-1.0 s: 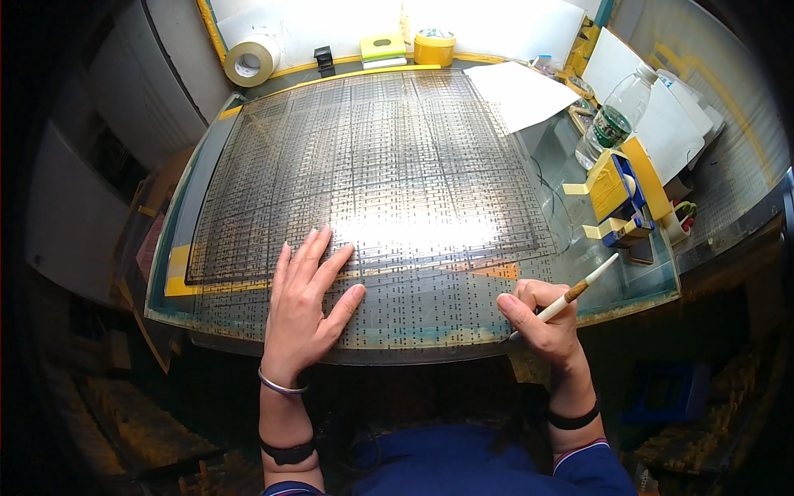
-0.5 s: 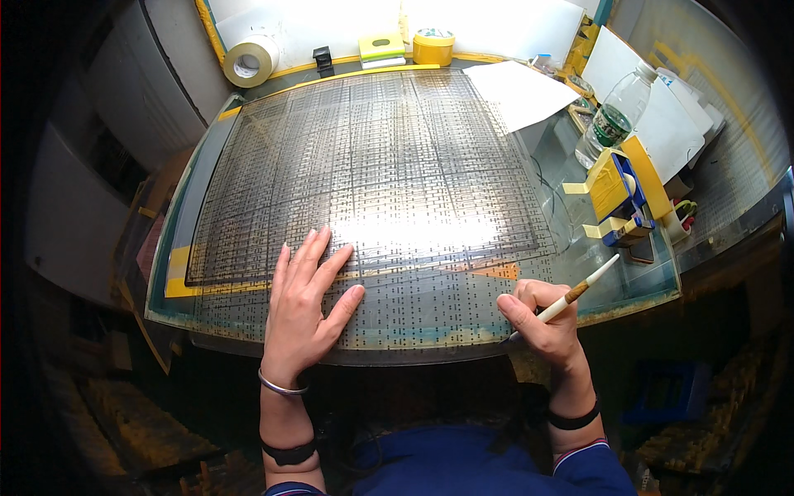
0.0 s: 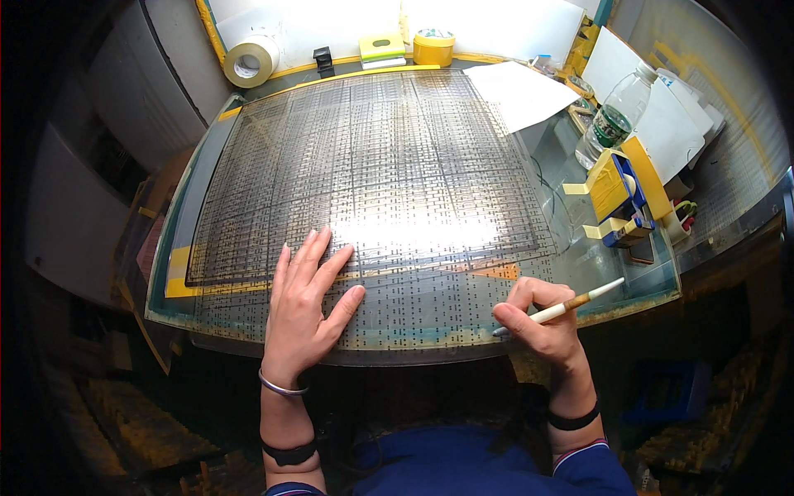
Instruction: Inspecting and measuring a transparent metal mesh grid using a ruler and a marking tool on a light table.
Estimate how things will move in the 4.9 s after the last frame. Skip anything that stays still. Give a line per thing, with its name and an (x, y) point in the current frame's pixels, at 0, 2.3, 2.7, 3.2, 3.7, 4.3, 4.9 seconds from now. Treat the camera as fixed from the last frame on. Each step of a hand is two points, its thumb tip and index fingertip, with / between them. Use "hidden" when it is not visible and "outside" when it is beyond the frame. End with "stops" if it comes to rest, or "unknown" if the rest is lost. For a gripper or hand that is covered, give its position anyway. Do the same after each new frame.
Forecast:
white pen-style craft knife with tape band: (560, 308) (532, 308) (554, 310) (571, 300) (591, 279) (566, 289) (583, 280)
transparent film sheet with black dash pattern: (370, 217) (370, 217) (370, 217) (370, 217) (389, 226) (395, 221) (393, 212)
right hand: (491, 309)/(511, 322) (491, 297)/(494, 300) (514, 293)/(521, 325) (578, 271)/(527, 280) (578, 251)/(561, 246) (544, 303)/(541, 275) (557, 271)/(558, 257)

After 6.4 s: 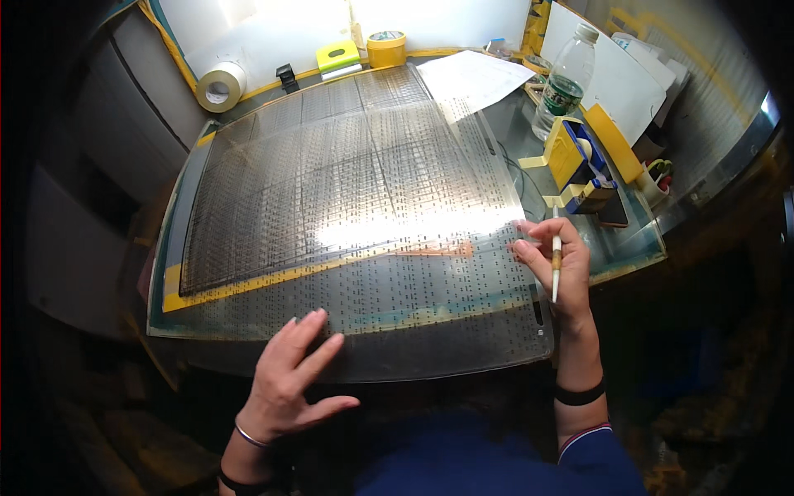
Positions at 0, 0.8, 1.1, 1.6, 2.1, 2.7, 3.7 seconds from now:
white pen-style craft knife with tape band: (556, 253) (557, 249) (555, 251) (566, 251) (566, 249) (571, 247) (558, 250)
transparent film sheet with black dash pattern: (366, 223) (353, 213) (341, 210) (346, 202) (347, 205) (347, 199) (352, 215)
left hand: (349, 394)/(332, 334) (254, 299)/(236, 266) (256, 295)/(236, 260) (263, 273)/(245, 240) (263, 270)/(244, 239) (256, 261)/(236, 235) unknown
right hand: (517, 244)/(528, 234) (520, 255)/(532, 226) (523, 258)/(533, 235) (536, 244)/(546, 242) (538, 241)/(544, 239) (546, 244)/(545, 227) (524, 250)/(536, 243)

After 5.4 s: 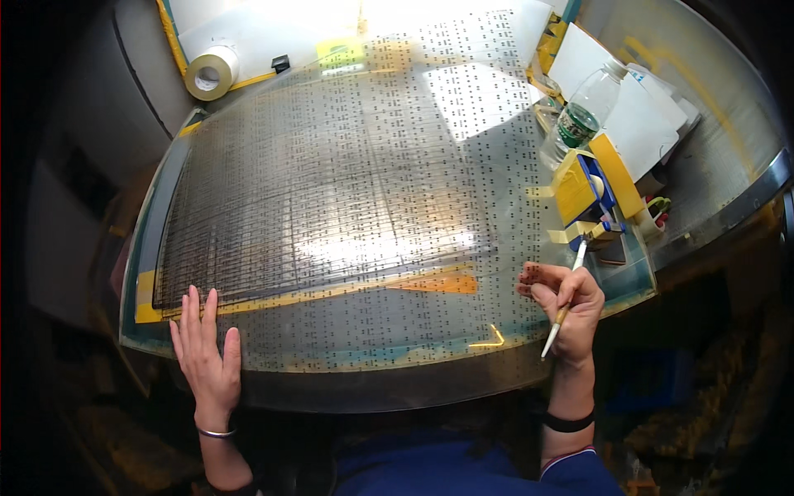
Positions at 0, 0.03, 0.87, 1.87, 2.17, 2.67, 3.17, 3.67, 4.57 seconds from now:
white pen-style craft knife with tape band: (567, 299) (567, 298) (565, 292) (587, 286) (598, 294) (526, 295) (525, 307) (435, 307) (446, 312)
transparent film sheet with black dash pattern: (360, 211) (359, 211) (343, 238) (332, 239) (329, 234) (299, 237) (333, 224) (334, 224) (341, 228)
right hand: (534, 286)/(557, 297) (535, 286)/(558, 297) (535, 279)/(554, 289) (566, 280)/(577, 276) (573, 284)/(587, 282) (485, 297)/(499, 287) (490, 312)/(507, 301) (413, 283)/(378, 284) (386, 316)/(396, 317)

